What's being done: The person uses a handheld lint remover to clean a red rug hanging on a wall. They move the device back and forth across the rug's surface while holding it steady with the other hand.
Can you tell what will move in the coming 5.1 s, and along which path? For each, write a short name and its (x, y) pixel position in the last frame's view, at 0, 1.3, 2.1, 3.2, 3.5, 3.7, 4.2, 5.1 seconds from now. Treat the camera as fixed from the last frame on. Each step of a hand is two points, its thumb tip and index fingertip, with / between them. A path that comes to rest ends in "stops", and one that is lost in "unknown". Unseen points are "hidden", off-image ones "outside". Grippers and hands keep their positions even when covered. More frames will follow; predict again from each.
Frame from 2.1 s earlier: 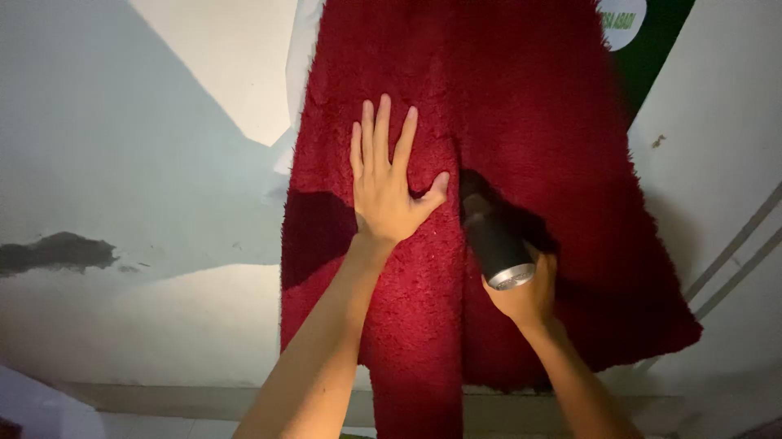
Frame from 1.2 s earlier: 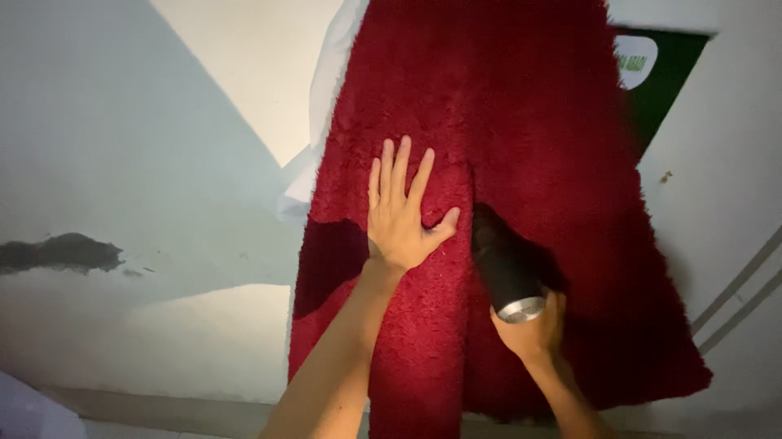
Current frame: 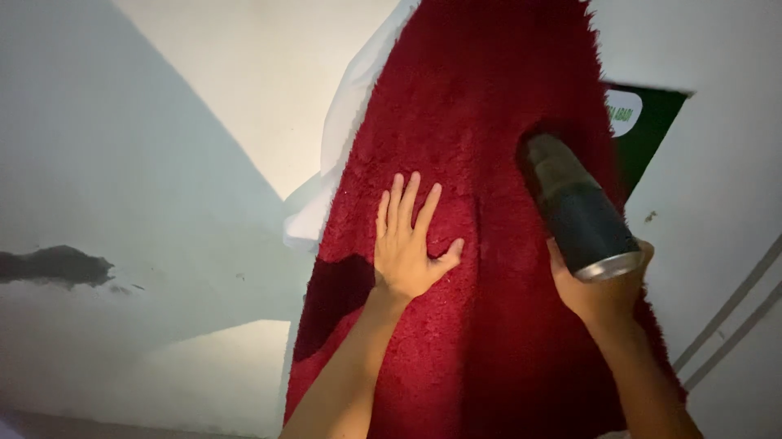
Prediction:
black and silver handheld lint remover: (578, 212) (510, 289) (511, 263) (485, 290) (495, 279) (483, 273) (490, 272) (486, 291)
left hand: (460, 241)/(437, 185) (469, 263)/(477, 207) (479, 259)/(475, 254) (460, 271)/(452, 253) (466, 273)/(458, 260) (463, 273)/(454, 262) (454, 274)/(454, 263) (456, 280)/(450, 268)
right hand: (561, 254)/(619, 236) (497, 313)/(528, 302) (500, 297)/(511, 295) (471, 333)/(507, 307) (479, 310)/(526, 298) (474, 307)/(507, 286) (476, 307)/(520, 292) (477, 323)/(520, 309)

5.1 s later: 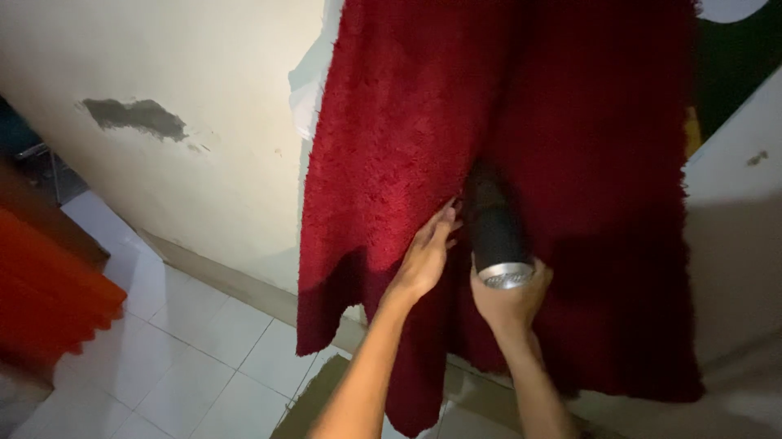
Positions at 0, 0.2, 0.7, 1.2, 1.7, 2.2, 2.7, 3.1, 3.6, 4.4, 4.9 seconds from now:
black and silver handheld lint remover: (496, 232) (507, 204) (491, 241) (494, 214) (480, 248) (505, 207) (495, 238) (501, 216) (487, 257) (524, 235) (560, 246)
left hand: (446, 212)/(453, 197) (449, 210)/(453, 200) (439, 212)/(429, 185) (447, 220)/(431, 188) (448, 219)/(430, 187) (451, 222)/(427, 194) (450, 228)/(430, 196) (453, 226)/(430, 198) (450, 230)/(429, 194) (451, 232)/(432, 197) (458, 238)/(432, 202)
right hand: (474, 264)/(533, 260) (479, 235)/(539, 231) (469, 279)/(494, 272) (473, 256)/(529, 237) (469, 289)/(498, 270) (484, 244)/(538, 226) (476, 274)/(532, 263) (480, 249)/(535, 237) (473, 298)/(518, 275) (510, 265)/(546, 259) (527, 268)/(544, 262)

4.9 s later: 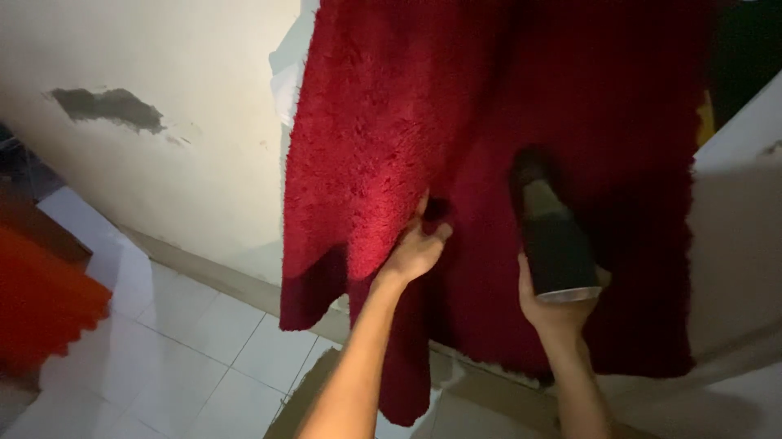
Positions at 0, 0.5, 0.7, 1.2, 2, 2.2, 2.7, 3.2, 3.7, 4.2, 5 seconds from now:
black and silver handheld lint remover: (552, 232) (538, 239) (525, 248) (518, 239) (498, 229) (494, 248) (539, 243) (523, 264) (547, 263) (573, 273) (532, 270)
left hand: (449, 225)/(422, 188) (444, 217)/(415, 186) (445, 216)/(418, 185) (448, 220)/(427, 187) (443, 219)/(430, 191) (446, 219)/(434, 188) (443, 222)/(432, 191) (448, 231)/(436, 196) (448, 234)/(440, 198) (471, 223)/(474, 209) (495, 241)/(463, 231)
right hand: (519, 255)/(536, 248) (513, 266)/(538, 262) (499, 272)/(531, 267) (498, 264)/(530, 264) (482, 260)/(522, 252) (478, 275)/(526, 264) (530, 276)/(556, 262) (514, 295)/(535, 306) (525, 285)/(538, 280) (543, 299)/(553, 286) (530, 297)/(551, 295)

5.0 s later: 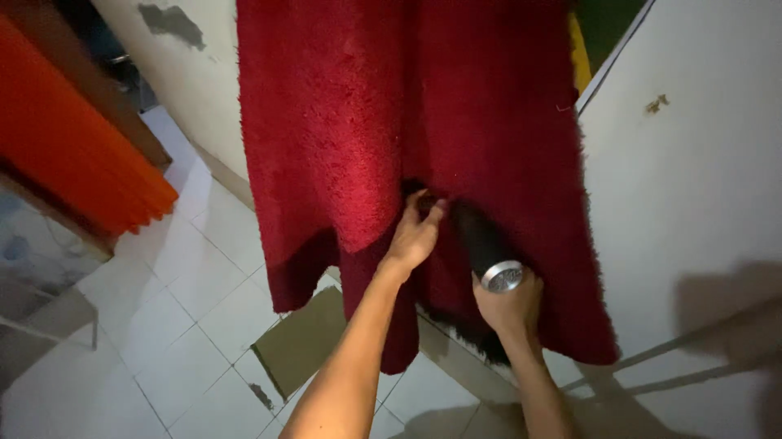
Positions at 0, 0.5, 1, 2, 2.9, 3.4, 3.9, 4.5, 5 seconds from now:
black and silver handheld lint remover: (486, 246) (487, 247) (484, 243) (482, 279) (497, 310) (494, 297) (482, 290) (495, 326) (501, 305)
left hand: (443, 201)/(423, 189) (439, 215)/(402, 217) (440, 229)/(417, 231) (430, 236)/(416, 220) (436, 241)/(416, 227) (432, 246)/(421, 229) (426, 251)/(406, 243) (433, 254)/(416, 247) (434, 257)/(414, 243)
right hand: (474, 272)/(500, 277) (485, 280)/(526, 269) (479, 272)/(501, 273) (478, 320)/(506, 292) (489, 345)/(517, 338) (495, 333)/(517, 330) (482, 325)/(505, 319) (490, 345)/(511, 342) (492, 335)/(523, 333)

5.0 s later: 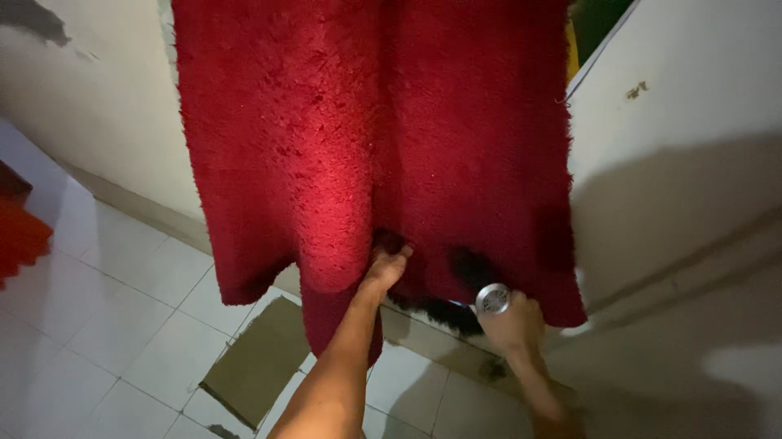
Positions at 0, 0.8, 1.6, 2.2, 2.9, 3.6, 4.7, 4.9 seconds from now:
black and silver handheld lint remover: (481, 282) (457, 267) (463, 281) (452, 249) (448, 249) (462, 262) (448, 244) (439, 197)
left hand: (409, 248)/(384, 239) (400, 257)/(402, 244) (396, 246)/(388, 241) (397, 244)/(385, 243) (398, 246)/(387, 240) (390, 250)/(397, 254) (386, 254)/(386, 250) (379, 254)/(384, 254)
right hand: (479, 312)/(505, 304) (461, 297)/(482, 287) (466, 312)/(488, 300) (458, 281)/(475, 273) (449, 281)/(479, 270) (463, 295)/(476, 295) (446, 277)/(464, 284) (439, 241)/(470, 221)

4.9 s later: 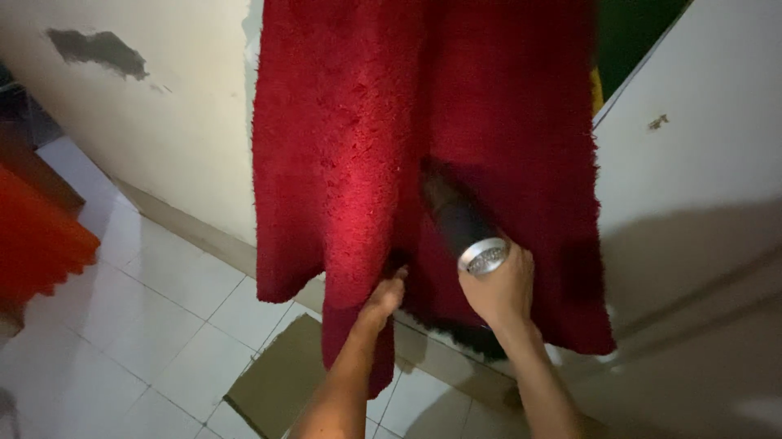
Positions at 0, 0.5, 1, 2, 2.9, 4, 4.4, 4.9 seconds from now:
black and silver handheld lint remover: (462, 219) (461, 247) (452, 220) (434, 201) (426, 198) (430, 230) (434, 240) (434, 250)
left hand: (401, 274)/(405, 274) (399, 177)/(398, 184) (419, 158)/(419, 159) (436, 154)/(426, 159) (445, 177)/(440, 168) (453, 201)/(433, 202) (455, 212)/(427, 211) (454, 221)/(430, 224)
right hand: (462, 261)/(491, 243) (458, 278)/(476, 273) (453, 255)/(473, 220) (425, 239)/(463, 195) (402, 236)/(424, 229) (420, 263)/(435, 260) (426, 273)/(436, 272) (427, 281)/(437, 284)

